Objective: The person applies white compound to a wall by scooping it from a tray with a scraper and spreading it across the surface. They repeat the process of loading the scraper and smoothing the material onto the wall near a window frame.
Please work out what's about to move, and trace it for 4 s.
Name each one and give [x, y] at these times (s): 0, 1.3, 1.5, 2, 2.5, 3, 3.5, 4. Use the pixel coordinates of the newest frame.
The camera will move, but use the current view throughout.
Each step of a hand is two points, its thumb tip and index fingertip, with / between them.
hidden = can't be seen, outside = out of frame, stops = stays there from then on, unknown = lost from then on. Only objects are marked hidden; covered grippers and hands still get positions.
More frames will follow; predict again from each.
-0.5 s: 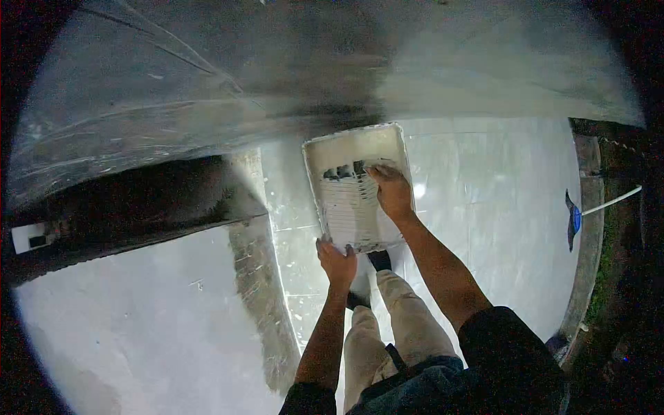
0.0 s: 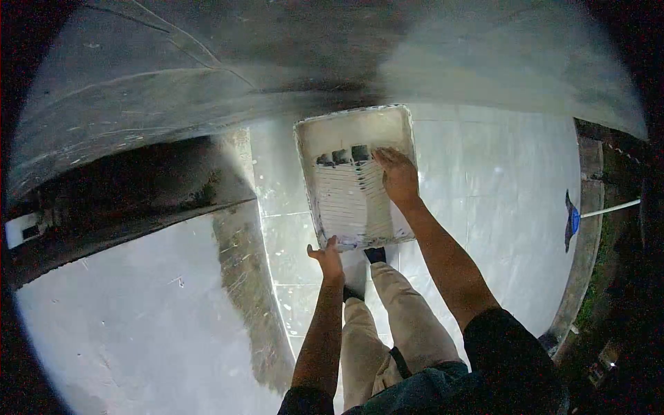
red scraper coated in white compound: [379, 157] [247, 273] [193, 333] outside hidden hidden hidden hidden
left hand: [335, 237]/[309, 245] [247, 315]/[216, 301] [210, 364]/[178, 352] outside unknown
right hand: [388, 170]/[375, 151] [260, 267]/[248, 252] [199, 330]/[185, 313] outside unknown

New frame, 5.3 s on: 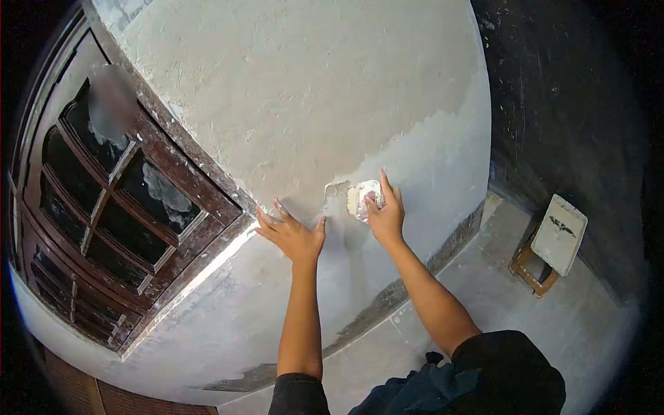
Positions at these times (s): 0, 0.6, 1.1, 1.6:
red scraper coated in white compound: [364, 200] [339, 184] [389, 167] [299, 198]
left hand: [319, 218]/[273, 200] [326, 217]/[287, 197] [329, 219]/[290, 201] [319, 220]/[283, 205]
right hand: [373, 201]/[383, 172] [364, 177]/[362, 160] [387, 175]/[392, 158] [343, 180]/[344, 161]

